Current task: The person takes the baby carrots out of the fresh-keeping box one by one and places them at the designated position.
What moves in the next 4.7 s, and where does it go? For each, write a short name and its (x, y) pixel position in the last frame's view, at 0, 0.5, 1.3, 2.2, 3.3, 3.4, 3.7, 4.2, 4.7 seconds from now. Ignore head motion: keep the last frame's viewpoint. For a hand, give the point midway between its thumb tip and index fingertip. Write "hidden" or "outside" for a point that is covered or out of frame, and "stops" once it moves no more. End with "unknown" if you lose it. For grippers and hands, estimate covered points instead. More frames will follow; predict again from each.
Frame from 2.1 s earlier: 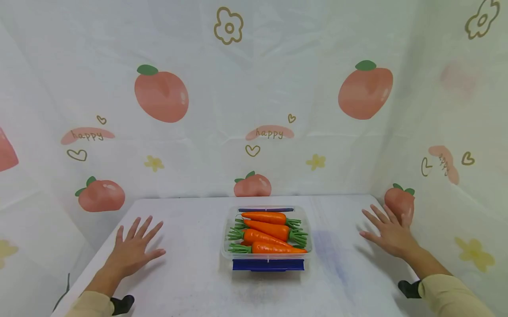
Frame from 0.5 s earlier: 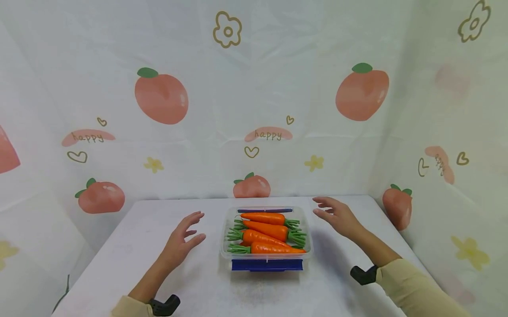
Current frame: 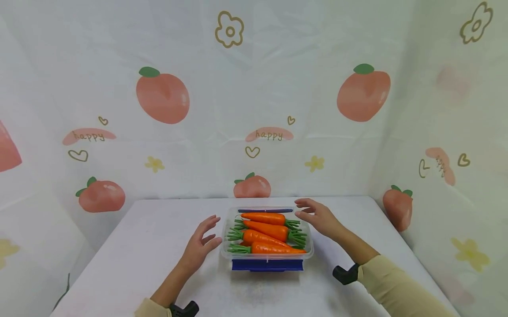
orange carrot with green top: (274, 231) (274, 231) (273, 230) (278, 216) (315, 201) (316, 204) (317, 209) (315, 214) (316, 214)
left hand: (217, 228) (226, 235) (228, 237) unknown
right hand: (293, 209) (280, 217) (271, 234) (280, 219) (315, 204) (316, 207) (317, 213) (316, 219) (317, 218)

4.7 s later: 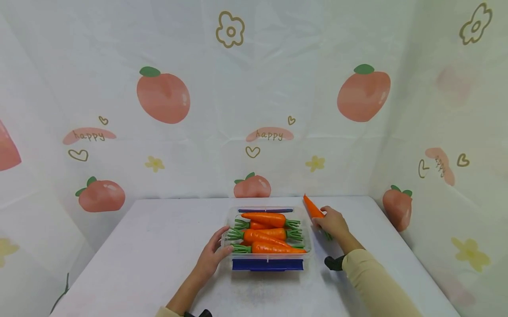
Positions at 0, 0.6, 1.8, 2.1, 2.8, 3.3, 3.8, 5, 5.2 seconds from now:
orange carrot with green top: (271, 219) (271, 219) (271, 219) (270, 220) (269, 222) (270, 224) (269, 213) (322, 190) (327, 195)
right hand: (317, 218) (313, 194) (271, 213) (268, 218) (269, 225) (273, 225) (271, 217) (323, 194) (329, 198)

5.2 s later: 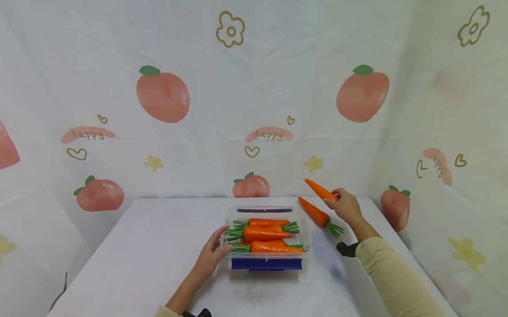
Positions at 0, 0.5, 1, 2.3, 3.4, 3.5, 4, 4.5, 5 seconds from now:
orange carrot with green top: (326, 195) (331, 208) (330, 213) stops
orange carrot with green top: (259, 233) (259, 233) (259, 233) (259, 233) (259, 233) (259, 233) (259, 234) (258, 233) (267, 217)
right hand: (327, 198) (335, 211) (334, 218) (323, 192) (266, 218) (265, 222) (260, 231) (255, 235) (266, 219)

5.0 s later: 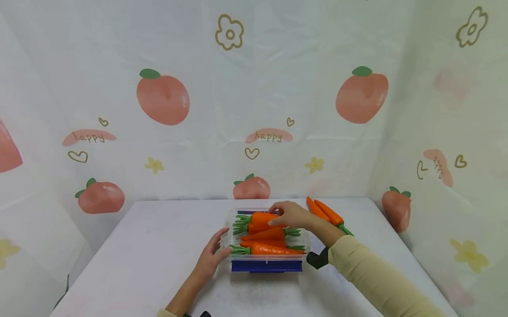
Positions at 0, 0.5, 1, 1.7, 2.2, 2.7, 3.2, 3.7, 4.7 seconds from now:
orange carrot with green top: (267, 219) (286, 197) (316, 191) (340, 206) (341, 211) stops
right hand: (266, 221) (288, 199) (317, 193) (345, 209) (348, 216) (348, 217) (348, 204) (327, 191) (268, 231)

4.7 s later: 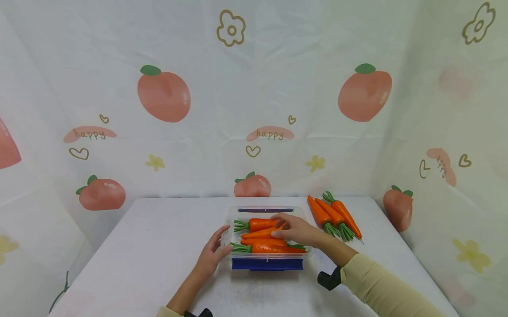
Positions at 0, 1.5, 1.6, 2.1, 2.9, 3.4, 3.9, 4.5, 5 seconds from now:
orange carrot with green top: (267, 249) (276, 227) (281, 220) (310, 201) (349, 200) (355, 209) (358, 215) stops
right hand: (269, 229) (274, 229) (279, 222) (310, 203) (352, 204) (360, 214) (276, 217) unknown

